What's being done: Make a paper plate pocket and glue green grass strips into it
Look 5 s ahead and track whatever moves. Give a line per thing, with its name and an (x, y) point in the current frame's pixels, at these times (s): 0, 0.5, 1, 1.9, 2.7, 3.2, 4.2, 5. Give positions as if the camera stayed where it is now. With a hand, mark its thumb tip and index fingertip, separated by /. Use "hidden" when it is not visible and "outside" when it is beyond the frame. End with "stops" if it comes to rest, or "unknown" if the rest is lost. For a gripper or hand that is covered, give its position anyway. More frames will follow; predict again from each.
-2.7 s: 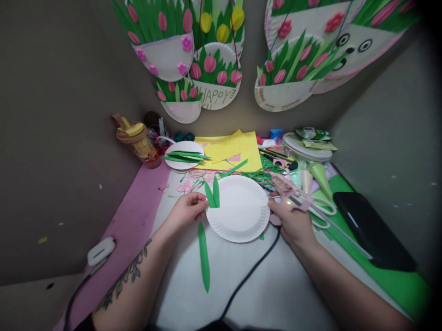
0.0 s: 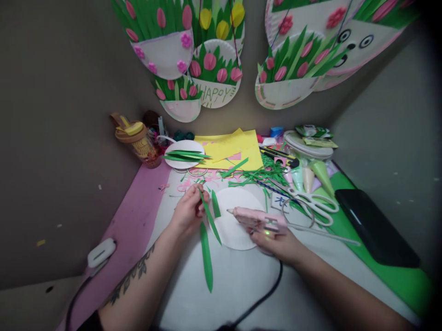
white paper plate pocket: (239, 218) (239, 218) (239, 218) (239, 218) (239, 218) (239, 218) (242, 203) (244, 199)
pink hot glue gun: (262, 221) (252, 229) (251, 231) (251, 239) (267, 225) (279, 215) (298, 198) (311, 206)
green paper grass strip: (211, 218) (216, 222) (215, 221) (205, 211) (201, 206) (214, 223) (189, 191) (188, 198)
left hand: (207, 189)/(202, 192) (216, 195)/(210, 195) (214, 194)/(209, 194) (203, 188)/(198, 188) (196, 187)/(192, 187) (209, 199)/(207, 200) (170, 180)/(171, 184) (171, 192)/(171, 193)
right hand: (251, 237)/(239, 214) (242, 244)/(243, 240) (241, 246)/(240, 242) (242, 252)/(240, 249) (253, 240)/(240, 220) unknown

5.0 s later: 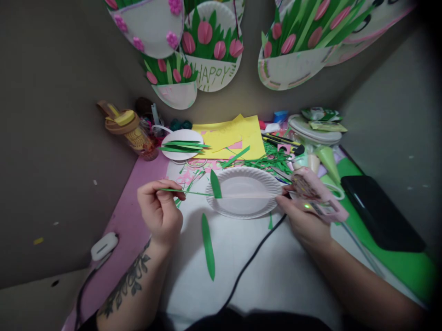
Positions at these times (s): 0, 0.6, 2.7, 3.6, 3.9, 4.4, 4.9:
white paper plate pocket: (245, 193) (243, 194) (242, 198) (242, 198) (242, 199) (241, 202) (242, 197)
pink hot glue gun: (316, 195) (316, 197) (303, 186) stops
green paper grass strip: (185, 192) (191, 192) (207, 186) (208, 185) (208, 185) (207, 190) (214, 180)
left hand: (165, 188)/(166, 188) (172, 186)/(175, 187) (209, 186)/(204, 181) unknown

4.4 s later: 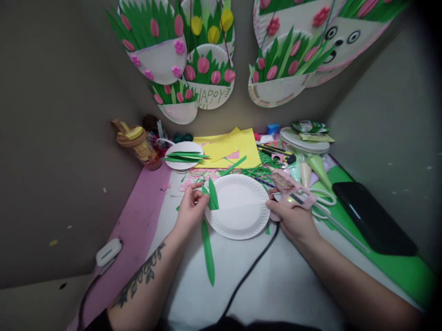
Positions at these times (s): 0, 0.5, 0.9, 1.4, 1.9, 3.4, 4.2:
white paper plate pocket: (238, 207) (238, 202) (244, 192) (241, 197) (237, 210) (223, 231) (223, 231)
pink hot glue gun: (294, 192) (295, 191) (303, 188) (296, 189) (286, 193) (258, 230) (256, 236)
green paper grass strip: (207, 197) (213, 187) (218, 178) (214, 182) (209, 196) (200, 201) (200, 201)
green paper grass strip: (208, 251) (208, 251) (209, 256) (216, 199) (203, 195) (219, 215) (212, 209)
right hand: (267, 200)/(272, 192) (268, 199)/(275, 191) (274, 193)/(283, 189) (270, 197)/(278, 189) (264, 202)/(268, 191) (247, 242)/(250, 239) (246, 247)/(249, 246)

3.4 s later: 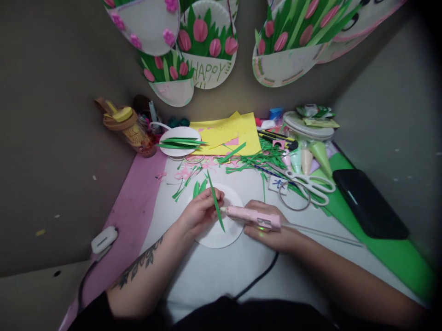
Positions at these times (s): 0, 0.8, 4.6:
green paper grass strip: (216, 202) (208, 197) (187, 187)
left hand: (221, 196)/(216, 200) (214, 191)/(209, 192) (189, 190)/(192, 189)

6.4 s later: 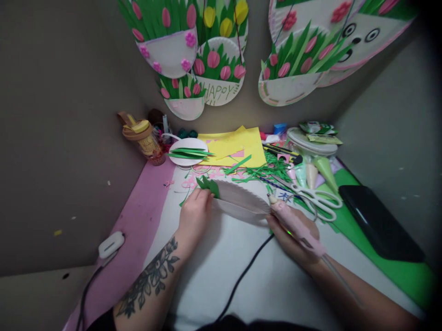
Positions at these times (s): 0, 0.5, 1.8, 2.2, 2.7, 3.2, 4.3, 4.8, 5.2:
white paper plate pocket: (240, 202) (245, 196) (254, 193) (257, 212) (246, 236) (247, 231) (251, 224) (246, 221) (246, 221)
pink hot glue gun: (297, 226) (307, 203) (301, 192) (293, 191) (271, 197) (269, 198) (279, 195) (284, 194) (271, 210)
green paper grass strip: hidden (209, 181) (218, 179) (214, 184) (204, 209) (205, 209) (210, 203) hidden hidden
green paper grass strip: (205, 186) (224, 181) (231, 179) (228, 185) (217, 207) (217, 207) (221, 200) stops
green paper grass strip: hidden hidden hidden hidden hidden (195, 151) (205, 184) (205, 186) (210, 191)
left hand: (210, 195)/(212, 198) (212, 195)/(197, 185) (218, 201)/(215, 208) (202, 193)/(203, 192) (184, 154)/(186, 151) (189, 149)/(186, 144) (209, 172)/(213, 172) (204, 177)/(204, 176) (212, 182)/(206, 185)
right hand: (271, 215)/(269, 210) (274, 204)/(282, 187) (275, 198)/(278, 192) (271, 199)/(275, 192) (259, 209)/(256, 200) (259, 209)/(254, 199) (262, 205)/(263, 198) (267, 202)/(267, 193) (257, 223)/(251, 205)

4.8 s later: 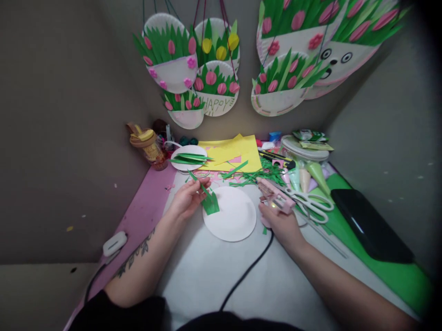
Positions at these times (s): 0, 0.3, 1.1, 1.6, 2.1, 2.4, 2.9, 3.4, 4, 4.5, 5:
white paper plate pocket: (229, 213) (229, 213) (229, 213) (229, 213) (229, 213) (229, 213) (229, 213) (229, 213) (235, 198) (235, 193) (235, 192)
pink hot glue gun: (277, 197) (263, 211) (257, 228) (255, 229) (253, 232) (251, 234) (253, 231) (271, 213) (291, 194) (294, 197) (295, 198)
green paper grass strip: (215, 202) (215, 202) hidden hidden hidden hidden hidden hidden (224, 186) stops
green paper grass strip: (203, 188) (208, 193) (218, 211) (219, 212) (215, 207) (211, 203) (206, 193) (214, 203) (194, 184) stops
left hand: (202, 181)/(202, 180) (209, 185)/(204, 187) (223, 203)/(216, 201) (223, 203)/(216, 202) (218, 198)/(212, 196) (215, 195)/(209, 193) (206, 186)/(201, 184) (212, 191)/(208, 190) (188, 176)/(185, 178) (188, 178)/(188, 181) (194, 180)/(194, 183)
right hand: (260, 204)/(261, 196) (250, 223)/(246, 207) (245, 239)/(248, 238) (243, 239)/(250, 240) (243, 242)/(237, 236) (242, 244)/(242, 244) (244, 243)/(235, 230) unknown

